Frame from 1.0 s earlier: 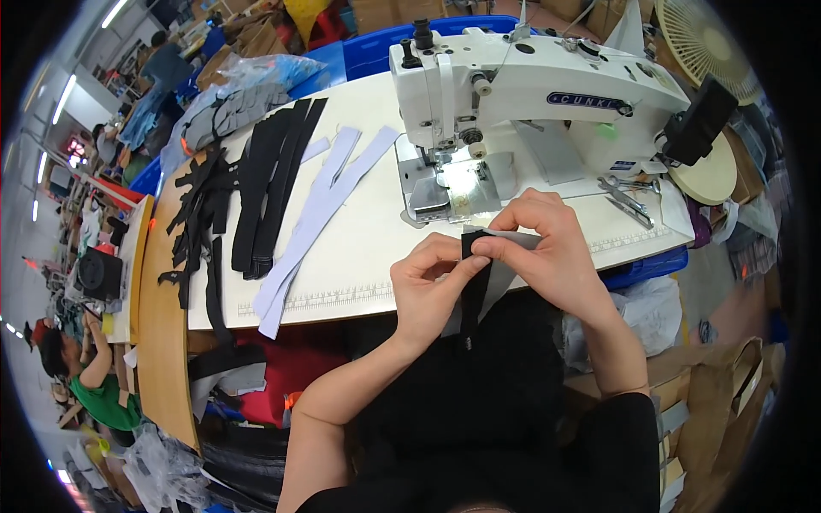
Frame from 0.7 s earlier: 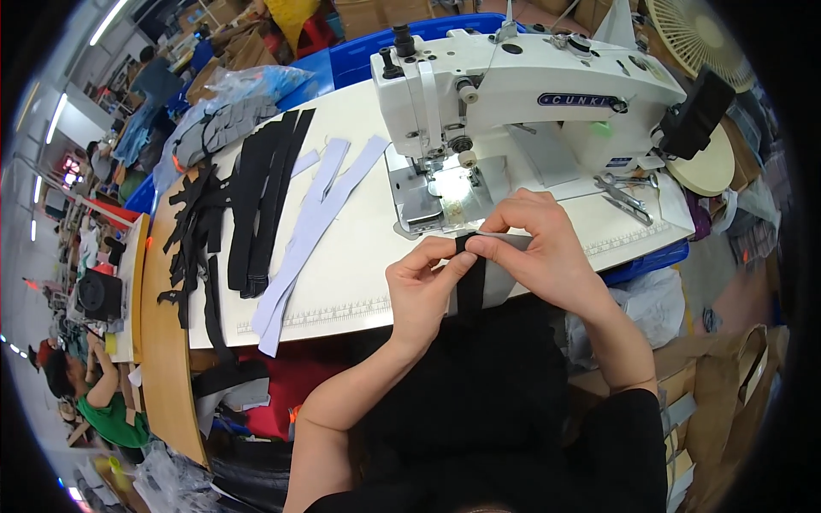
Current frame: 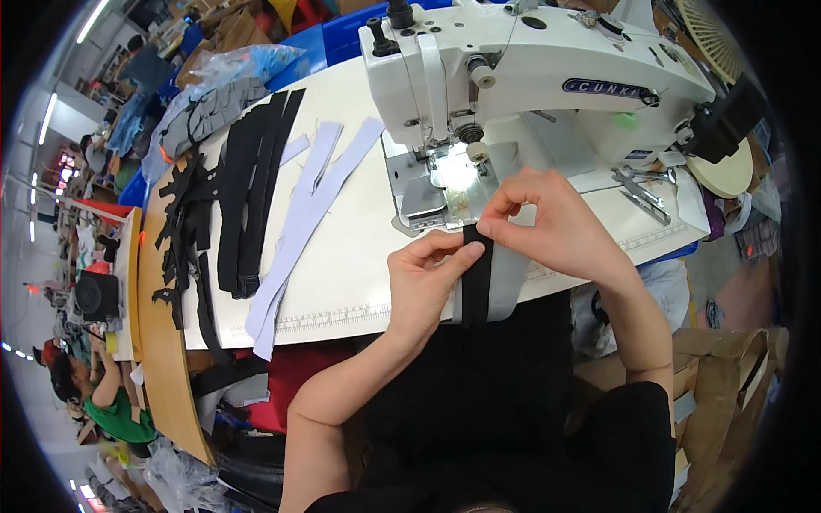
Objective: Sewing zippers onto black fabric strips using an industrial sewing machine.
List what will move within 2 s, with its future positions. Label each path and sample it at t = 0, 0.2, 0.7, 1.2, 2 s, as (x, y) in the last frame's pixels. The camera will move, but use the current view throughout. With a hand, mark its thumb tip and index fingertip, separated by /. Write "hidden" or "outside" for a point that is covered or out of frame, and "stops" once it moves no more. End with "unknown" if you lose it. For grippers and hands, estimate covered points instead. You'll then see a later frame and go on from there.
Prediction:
black zipper layered on grey fabric strip: (478, 277) (480, 271) (477, 256) (479, 248) (468, 247)
fabric strip with lavender and black sides: (309, 224) (309, 224) (309, 224) (309, 224) (339, 222)
left hand: (477, 251)/(474, 237) (467, 258)/(459, 236) (451, 243)/(450, 232) (454, 235)/(450, 227) (332, 166)/(344, 177)
right hand: (488, 225)/(493, 223) (477, 214)/(487, 213) (455, 175)/(462, 173) (453, 171)/(462, 166) (441, 221)/(461, 196)

